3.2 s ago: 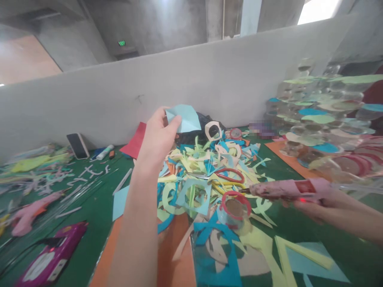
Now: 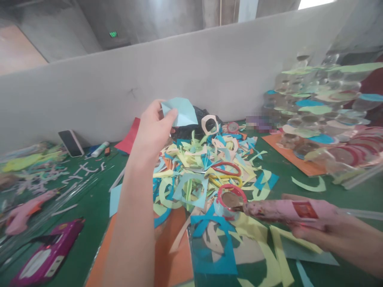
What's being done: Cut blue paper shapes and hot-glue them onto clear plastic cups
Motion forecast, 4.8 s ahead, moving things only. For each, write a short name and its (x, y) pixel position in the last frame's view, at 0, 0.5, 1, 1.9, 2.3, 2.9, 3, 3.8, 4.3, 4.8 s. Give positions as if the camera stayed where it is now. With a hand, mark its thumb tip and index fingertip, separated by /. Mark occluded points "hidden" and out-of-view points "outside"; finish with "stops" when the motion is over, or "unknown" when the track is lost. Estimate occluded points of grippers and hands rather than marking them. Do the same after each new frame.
light blue paper cutout: (181, 112) (184, 111) (222, 151) (232, 192) (232, 196) (233, 194) (232, 194) (220, 198) stops
pink hot glue gun: hidden (274, 167) (261, 170) (272, 174) stops
left hand: (177, 111)/(177, 110) (175, 104)/(179, 112) (212, 142)/(209, 147) (216, 181)/(204, 197) (215, 185)/(204, 201) (217, 183)/(205, 200) (216, 181)/(205, 199) (202, 176)/(202, 196) (201, 176)/(201, 196) (181, 167)/(186, 180)

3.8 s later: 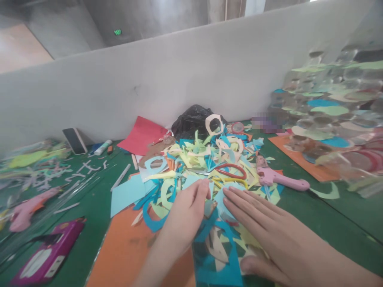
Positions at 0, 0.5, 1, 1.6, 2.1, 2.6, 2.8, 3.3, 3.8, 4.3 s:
left hand: (206, 180)/(206, 200) (206, 179)/(205, 201) (185, 169)/(189, 182) (181, 168)/(186, 181) (182, 168)/(187, 182) (184, 170)/(188, 182) (185, 170)/(189, 183) (187, 171)/(192, 184) stops
right hand: (238, 260)/(223, 203) (237, 264)/(226, 199) (233, 257)/(229, 196) (232, 245)/(223, 195) (233, 246)/(222, 196) (239, 252)/(233, 192) (267, 223)/(252, 174) (236, 261)/(228, 203) (231, 251)/(224, 197) (232, 244)/(222, 197)

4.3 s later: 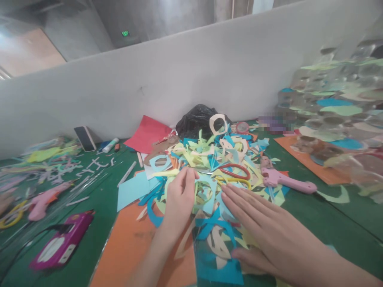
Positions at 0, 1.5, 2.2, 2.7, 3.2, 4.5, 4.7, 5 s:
light blue paper cutout: (226, 204) (220, 185) (188, 164) (190, 164) (199, 167) hidden hidden (200, 169)
clear plastic cup with red rim: hidden (218, 203) (191, 177) hidden hidden hidden hidden hidden
scissors with yellow and red handles: (229, 175) (225, 166) (245, 164) (248, 181) (246, 184) (246, 181) stops
left hand: (192, 170)/(196, 184) (224, 180)/(212, 172) (193, 160)/(185, 157) (193, 163)/(183, 158) (203, 170)/(191, 161) unknown
right hand: (234, 242)/(225, 195) (232, 178)/(231, 176) (245, 172)/(258, 172) (239, 189)/(252, 197) (240, 189)/(245, 203) (240, 188)/(251, 201) (240, 188)/(252, 200) (236, 191)/(254, 199)

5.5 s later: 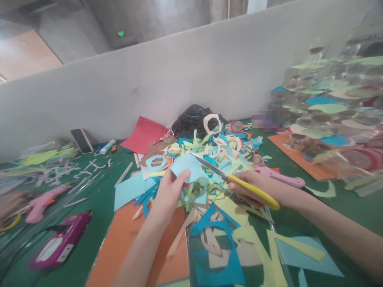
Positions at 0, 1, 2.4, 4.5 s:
light blue paper cutout: (188, 168) (190, 172) (195, 174) (197, 177)
scissors with yellow and red handles: (235, 179) (234, 179) (238, 181) (243, 178)
left hand: (190, 168)/(186, 162) (193, 170)/(191, 166) (194, 172)/(194, 165) (197, 176)/(193, 167)
right hand: (222, 190)/(240, 194) (222, 190)/(242, 194) (231, 195)/(238, 195) (238, 191)/(251, 194)

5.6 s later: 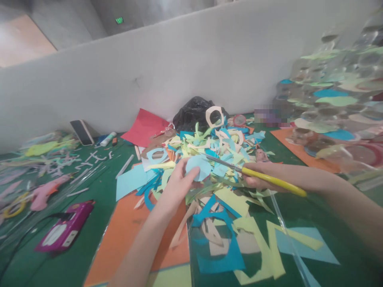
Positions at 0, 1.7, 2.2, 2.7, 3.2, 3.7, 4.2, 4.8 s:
light blue paper cutout: (198, 168) (203, 168) (202, 164) (196, 158) (198, 157) (202, 160) (198, 160) (198, 163)
scissors with yellow and red handles: (249, 171) (244, 172) (243, 168) (244, 168) (247, 169) (244, 171) (243, 173) (242, 176)
left hand: (200, 166)/(198, 161) (203, 170)/(199, 161) (200, 167)/(196, 159) (198, 162)/(191, 156) (200, 161)/(190, 156) (209, 167)/(193, 158) (197, 158)/(192, 158) (198, 162)/(192, 162)
right hand: (243, 183)/(250, 186) (236, 180)/(251, 185) (235, 176)/(251, 183) (238, 176)/(254, 191) (242, 176)/(250, 205) (236, 175)/(262, 206) unknown

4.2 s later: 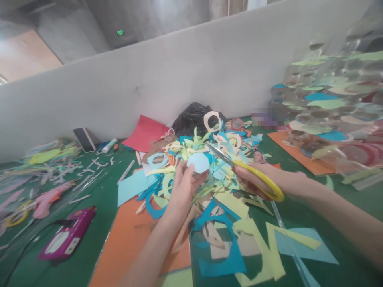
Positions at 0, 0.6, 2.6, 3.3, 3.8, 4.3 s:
light blue paper cutout: (198, 163) (198, 167) (192, 163) (193, 162) stops
clear plastic cup with red rim: hidden (200, 178) (193, 174) (195, 170) hidden hidden

